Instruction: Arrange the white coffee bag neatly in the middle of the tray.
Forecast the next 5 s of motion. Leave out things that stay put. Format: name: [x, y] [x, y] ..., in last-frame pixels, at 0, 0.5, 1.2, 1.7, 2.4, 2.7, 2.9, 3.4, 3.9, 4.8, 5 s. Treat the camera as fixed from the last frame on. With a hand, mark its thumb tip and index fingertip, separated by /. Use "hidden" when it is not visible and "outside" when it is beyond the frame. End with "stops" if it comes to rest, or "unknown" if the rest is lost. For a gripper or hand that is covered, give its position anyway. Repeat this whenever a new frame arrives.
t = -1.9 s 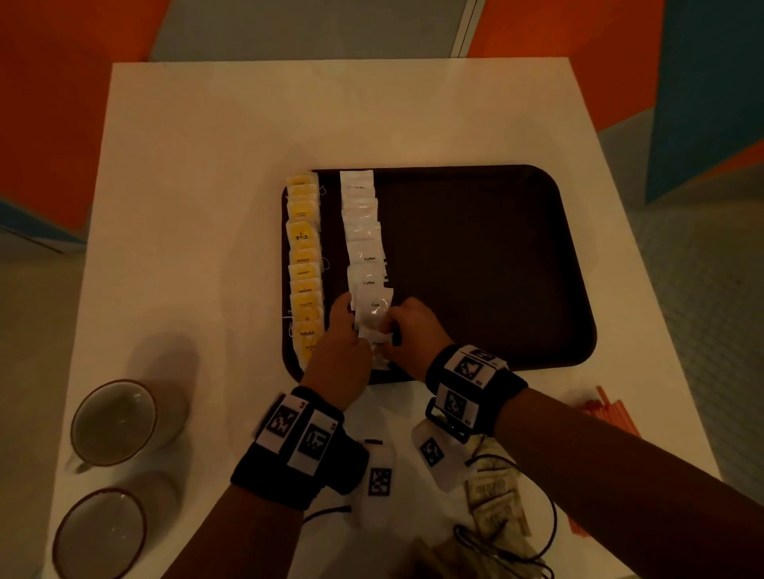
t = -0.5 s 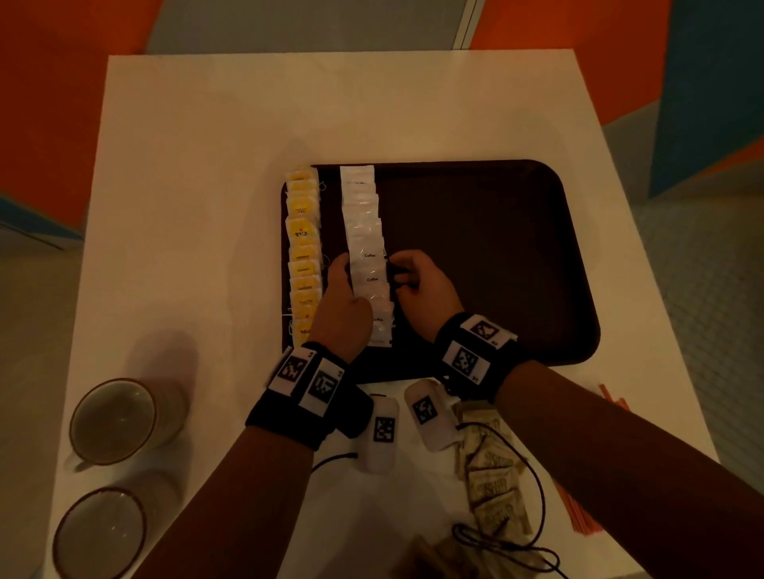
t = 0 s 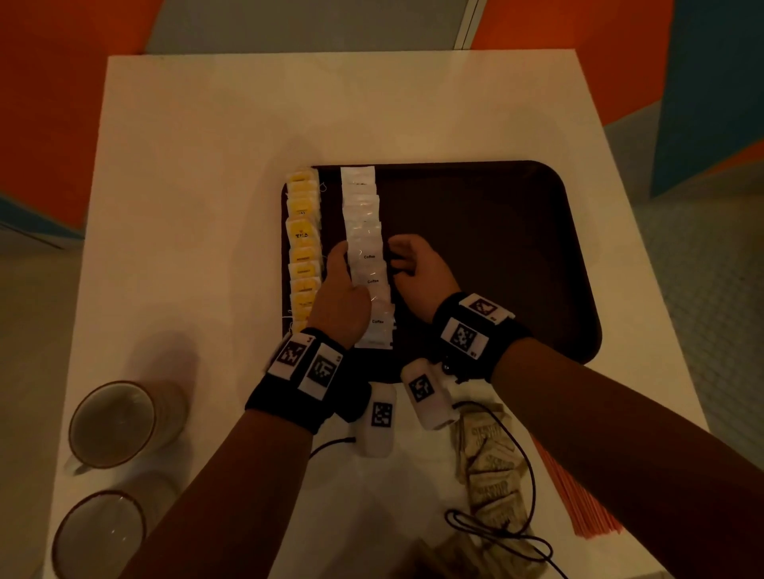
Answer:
white coffee packets: [369, 282] [372, 297] stops
left hand: [372, 279]/[356, 239] [366, 336]/[361, 287] [367, 336]/[354, 283] [363, 331]/[353, 280] [363, 325]/[349, 277] [368, 313]/[351, 268] [370, 310]/[349, 265] [363, 312]/[341, 267] [365, 328]/[350, 282] [361, 324]/[349, 277] [356, 333]/[346, 283]
right hand: [394, 275]/[389, 242] [402, 334]/[389, 306] [407, 327]/[391, 295] [402, 318]/[387, 285] [396, 320]/[385, 286] [400, 316]/[384, 280] [397, 311]/[383, 273] [395, 313]/[384, 279] [402, 326]/[389, 297] [398, 319]/[390, 284] [404, 332]/[393, 297]

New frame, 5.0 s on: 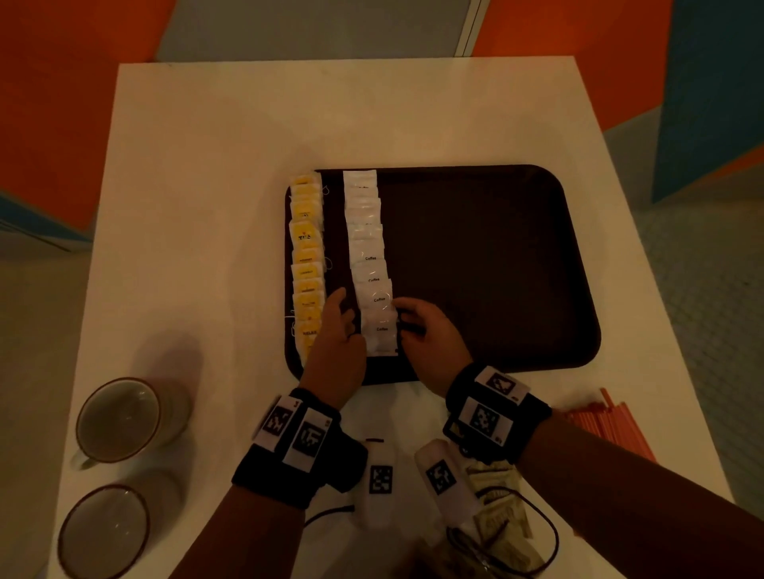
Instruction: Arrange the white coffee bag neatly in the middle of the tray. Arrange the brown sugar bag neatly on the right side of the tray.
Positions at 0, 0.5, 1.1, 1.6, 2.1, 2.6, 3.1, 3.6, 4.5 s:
white coffee packets: [375, 295] [375, 296] [371, 295] [371, 295] [372, 295] [372, 294] [372, 289] [371, 273] [371, 273]
left hand: [357, 333]/[347, 284] [359, 332]/[350, 285] [359, 323]/[347, 278] [361, 317]/[347, 268] [367, 316]/[354, 269] [374, 336]/[376, 292] [369, 343]/[369, 284] [323, 456]/[349, 460] [437, 578]/[426, 535]
right hand: [405, 333]/[394, 298] [398, 333]/[384, 300] [397, 322]/[382, 292] [400, 319]/[383, 290] [400, 321]/[384, 290] [399, 327]/[385, 296] [399, 322]/[382, 295] [411, 298]/[391, 258] [443, 570]/[443, 508]

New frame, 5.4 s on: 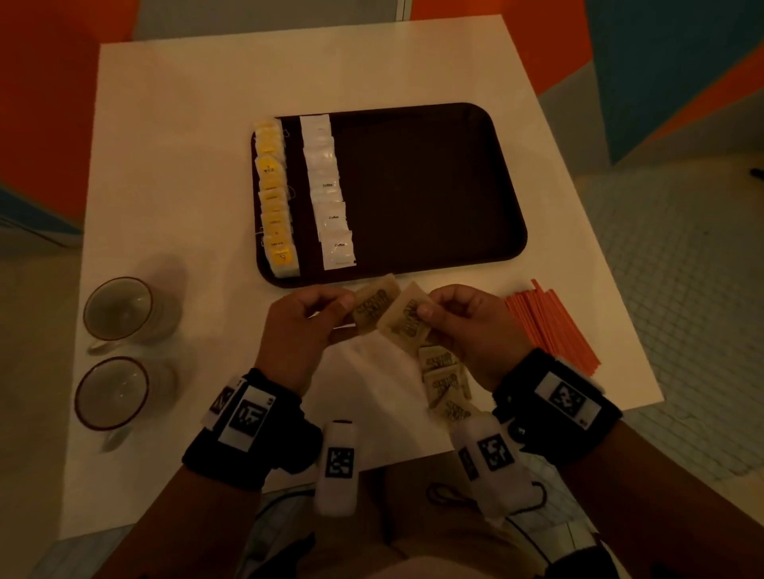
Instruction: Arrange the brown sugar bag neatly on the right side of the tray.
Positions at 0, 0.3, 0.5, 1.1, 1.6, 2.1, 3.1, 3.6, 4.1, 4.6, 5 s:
bunch of brown sugar packets: [389, 310] [383, 299] [382, 297] [378, 320] [367, 346] [373, 358] [374, 372] [375, 377] [367, 373] [375, 357] [365, 360]
left hand: [347, 296]/[355, 295] [349, 286]/[359, 290] [352, 280]/[361, 286] [358, 274]/[391, 289] [379, 321]/[392, 310] [377, 314]/[402, 333] [369, 298]/[417, 318] [386, 349]/[397, 345] [375, 340]/[389, 335] [401, 349]/[406, 337] [376, 334]/[378, 338]
right hand: [420, 311]/[421, 310] [405, 299]/[409, 302] [402, 297]/[414, 302] [386, 310]/[373, 289] [444, 343]/[435, 320] [437, 391]/[426, 348] [375, 366]/[365, 328] [410, 356]/[407, 327] [429, 360]/[423, 352] [387, 373]/[393, 355] [436, 331]/[446, 317]

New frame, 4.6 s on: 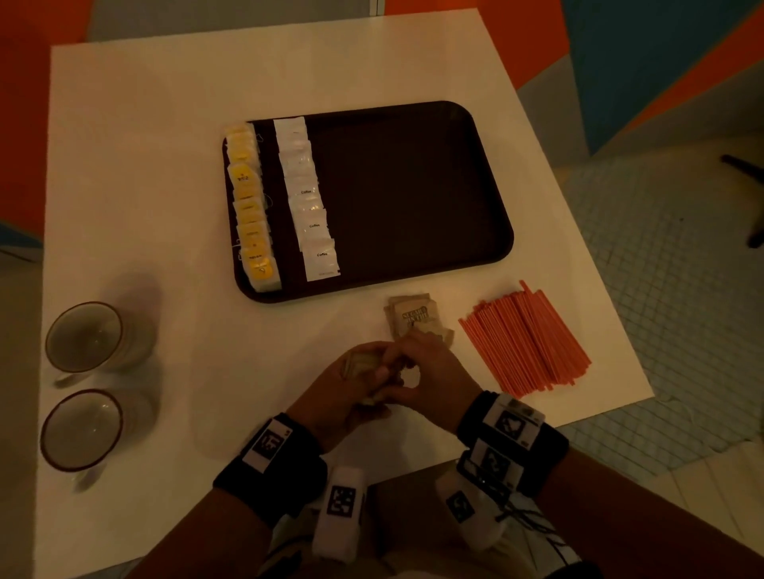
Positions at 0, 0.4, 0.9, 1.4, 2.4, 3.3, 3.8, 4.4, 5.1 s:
bunch of brown sugar packets: [364, 371] [354, 374] [347, 378] [335, 368] [342, 333] [349, 376] [347, 341] [344, 313] [344, 290]
left hand: [391, 365]/[396, 351] [364, 349]/[366, 354] [345, 341]/[356, 354] [321, 333]/[346, 342] [316, 294]/[365, 298] [345, 317]/[368, 321] [381, 362]/[349, 284] [359, 314]/[366, 305] [344, 298]/[348, 278]
right hand: [378, 390]/[383, 370] [426, 341]/[436, 325] [406, 324]/[395, 311] [409, 326]/[393, 319] [342, 342]/[333, 293] [338, 389]/[324, 331] [343, 369]/[330, 326] [345, 333]/[334, 283] [350, 293]/[351, 247]

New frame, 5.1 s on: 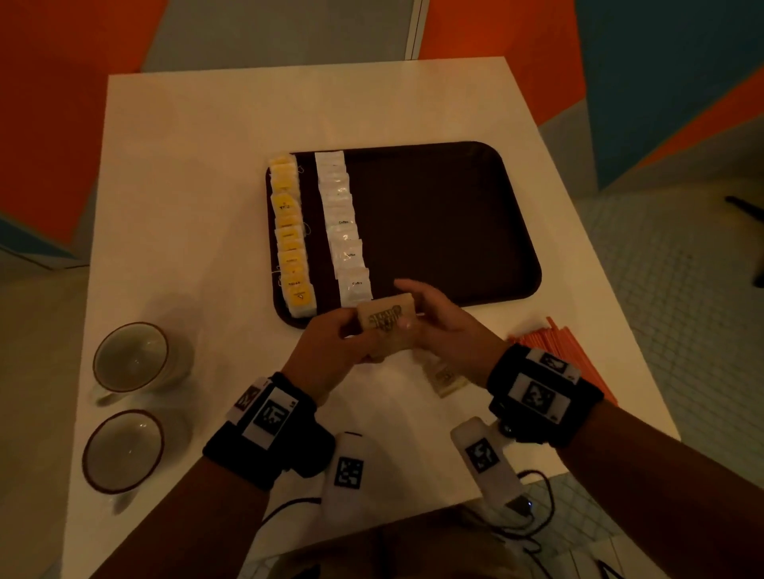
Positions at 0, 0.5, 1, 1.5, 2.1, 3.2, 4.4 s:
bunch of brown sugar packets: [388, 322] [404, 175] [394, 159] [391, 166] [396, 187] [393, 185] [394, 192]
left hand: [388, 330]/[392, 311] [394, 175]/[401, 175] [386, 161]/[385, 161] [375, 176]/[381, 177] [381, 191]/[393, 198] [378, 200]/[382, 192] [379, 179]/[366, 158]
right hand: [394, 325]/[394, 280] [409, 165]/[411, 154] [395, 153]/[401, 154] [395, 167]/[395, 156] [408, 199]/[412, 177] [412, 203]/[405, 187] [418, 187]/[406, 178]

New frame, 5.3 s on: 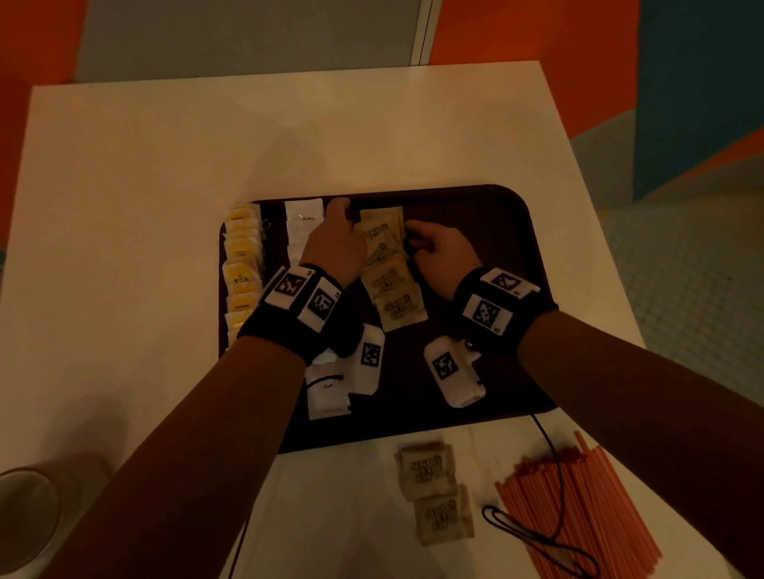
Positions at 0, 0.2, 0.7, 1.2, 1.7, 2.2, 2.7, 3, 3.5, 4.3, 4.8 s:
left hand: [356, 224]/[348, 201] [360, 220]/[356, 199] [367, 236]/[363, 208] [361, 231]/[357, 205] [359, 256]/[355, 223] [357, 254]/[342, 218] [358, 254]/[339, 221] [361, 283]/[341, 245] [365, 288]/[344, 246] [363, 309]/[338, 269] [368, 313]/[342, 273]
right hand: [420, 253]/[401, 224] [405, 246]/[387, 216] [406, 256]/[392, 230] [414, 258]/[390, 229] [420, 270]/[399, 244] [414, 284]/[400, 259] [424, 286]/[405, 259] [420, 287]/[406, 261] [409, 296]/[400, 269] [418, 323]/[406, 297] [418, 328]/[402, 299]

